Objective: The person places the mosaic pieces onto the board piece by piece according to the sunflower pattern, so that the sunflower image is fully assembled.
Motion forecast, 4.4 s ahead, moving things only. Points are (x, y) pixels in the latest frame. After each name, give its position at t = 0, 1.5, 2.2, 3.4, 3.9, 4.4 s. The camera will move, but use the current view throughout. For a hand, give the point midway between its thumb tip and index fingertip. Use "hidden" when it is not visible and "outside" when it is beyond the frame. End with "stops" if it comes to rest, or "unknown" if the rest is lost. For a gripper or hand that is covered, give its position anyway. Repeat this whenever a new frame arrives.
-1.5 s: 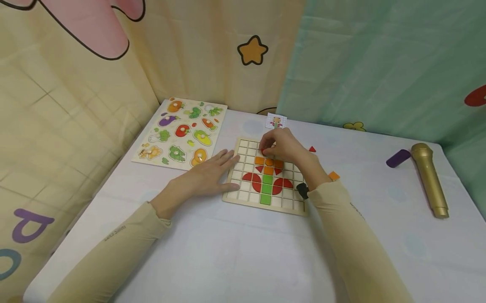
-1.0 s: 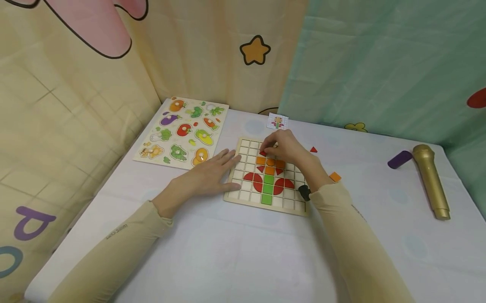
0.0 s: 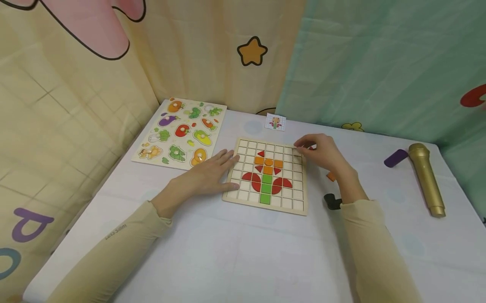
orange square mosaic piece: (331, 177) (315, 162) (279, 146) (269, 154) stops
right hand: (296, 148) (312, 163) (275, 147) (268, 153) (268, 154) (273, 151)

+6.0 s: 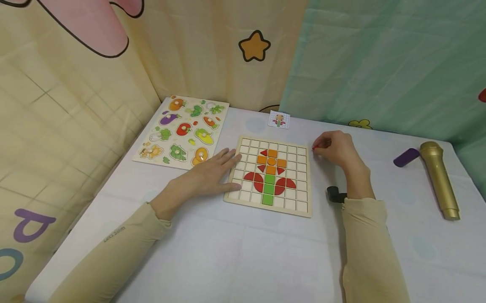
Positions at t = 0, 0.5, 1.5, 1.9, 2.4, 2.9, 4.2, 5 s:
red triangle mosaic piece: (315, 147) (291, 151) hidden hidden hidden hidden (280, 156) (280, 155)
right hand: (314, 149) (290, 152) (266, 152) (266, 151) (265, 153) (263, 158) (281, 164) (275, 188)

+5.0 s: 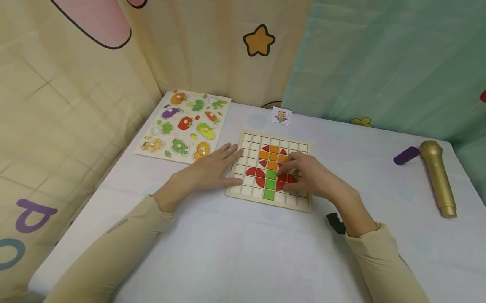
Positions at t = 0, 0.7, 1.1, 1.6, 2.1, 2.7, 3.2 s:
right hand: (277, 184) (248, 178) (248, 178) (265, 175) (269, 184) (269, 185) unknown

